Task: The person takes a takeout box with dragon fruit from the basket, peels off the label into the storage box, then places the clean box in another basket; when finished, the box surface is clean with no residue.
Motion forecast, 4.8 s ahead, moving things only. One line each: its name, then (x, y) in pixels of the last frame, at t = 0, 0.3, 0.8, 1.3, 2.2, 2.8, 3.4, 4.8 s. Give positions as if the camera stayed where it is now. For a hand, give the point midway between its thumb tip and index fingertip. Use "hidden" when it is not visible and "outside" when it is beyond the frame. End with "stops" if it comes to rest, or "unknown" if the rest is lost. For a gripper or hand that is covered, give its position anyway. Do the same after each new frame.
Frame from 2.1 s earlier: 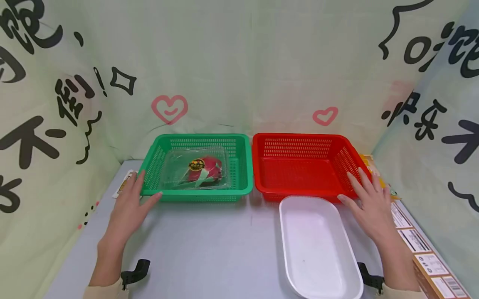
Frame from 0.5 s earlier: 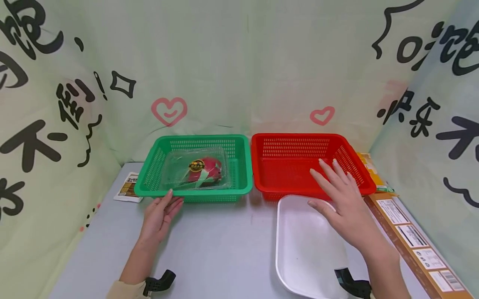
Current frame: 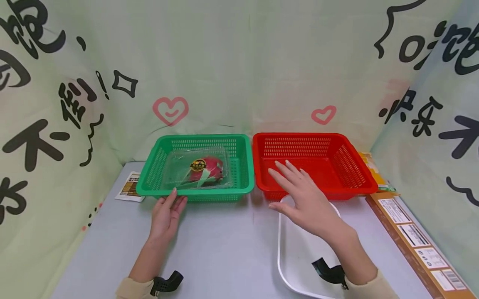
right hand: (275, 188) (257, 186) (238, 175) (229, 168) (225, 160) stops

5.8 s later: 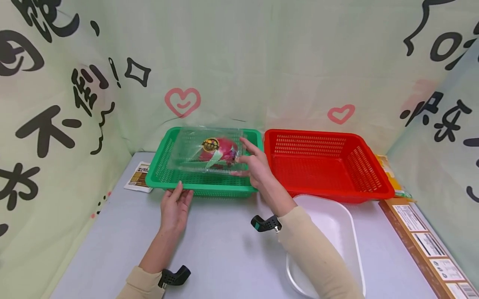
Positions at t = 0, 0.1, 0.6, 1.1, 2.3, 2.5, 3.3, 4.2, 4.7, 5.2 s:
clear plastic takeout box with dragon fruit: (208, 151) (209, 150) (215, 149) (228, 160) (235, 220) (236, 227) (235, 229) (229, 229) stops
round black and gold label sticker: (210, 145) (212, 143) (218, 143) (231, 155) (239, 212) (240, 218) (237, 222) (231, 224) stops
right hand: (245, 147) (247, 145) (257, 146) (274, 159) (285, 207) (285, 214) (280, 218) (273, 226) stops

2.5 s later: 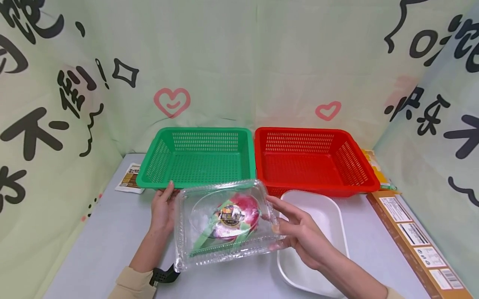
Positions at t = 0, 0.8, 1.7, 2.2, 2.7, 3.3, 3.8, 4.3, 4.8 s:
round black and gold label sticker: (231, 215) (229, 219) (223, 221) stops
left hand: (180, 180) (181, 180) (180, 180) (181, 180) (181, 180) (187, 184) (203, 196) (211, 208) (217, 217)
right hand: (275, 209) (270, 214) (263, 221) (262, 226) (263, 224) (272, 211) (263, 205) (243, 204) (224, 213)

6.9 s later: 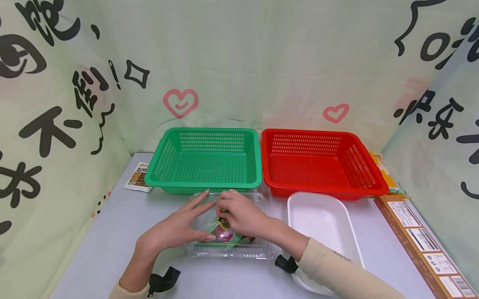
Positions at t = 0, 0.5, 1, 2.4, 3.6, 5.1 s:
round black and gold label sticker: (226, 221) (228, 220) (233, 220) (285, 212) (312, 241) (312, 241)
right hand: (228, 215) (228, 212) (235, 208) (289, 201) (310, 227) (349, 197)

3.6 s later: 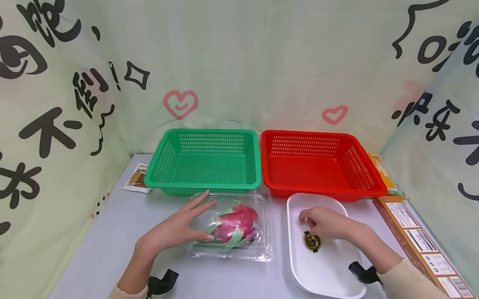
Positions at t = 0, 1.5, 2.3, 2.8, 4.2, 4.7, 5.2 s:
clear plastic takeout box with dragon fruit: (226, 227) (227, 227) (226, 226) (227, 226) (230, 228) (235, 226) (254, 222)
left hand: (222, 217) (211, 214) (209, 215) (207, 217) (201, 221) (203, 218) (217, 213)
right hand: (309, 227) (348, 198) (367, 189) (369, 188) stops

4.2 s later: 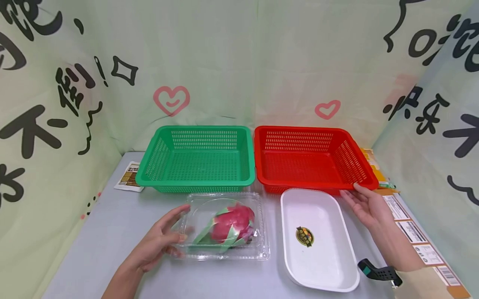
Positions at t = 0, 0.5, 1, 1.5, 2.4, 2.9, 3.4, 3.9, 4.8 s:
clear plastic takeout box with dragon fruit: (224, 226) (229, 223) (248, 220) (273, 193) (302, 148) (310, 145) (311, 158) (314, 159) (315, 158)
left hand: (195, 219) (197, 216) (211, 212) (230, 188) (270, 144) (286, 138) (293, 147) (293, 151) (275, 166)

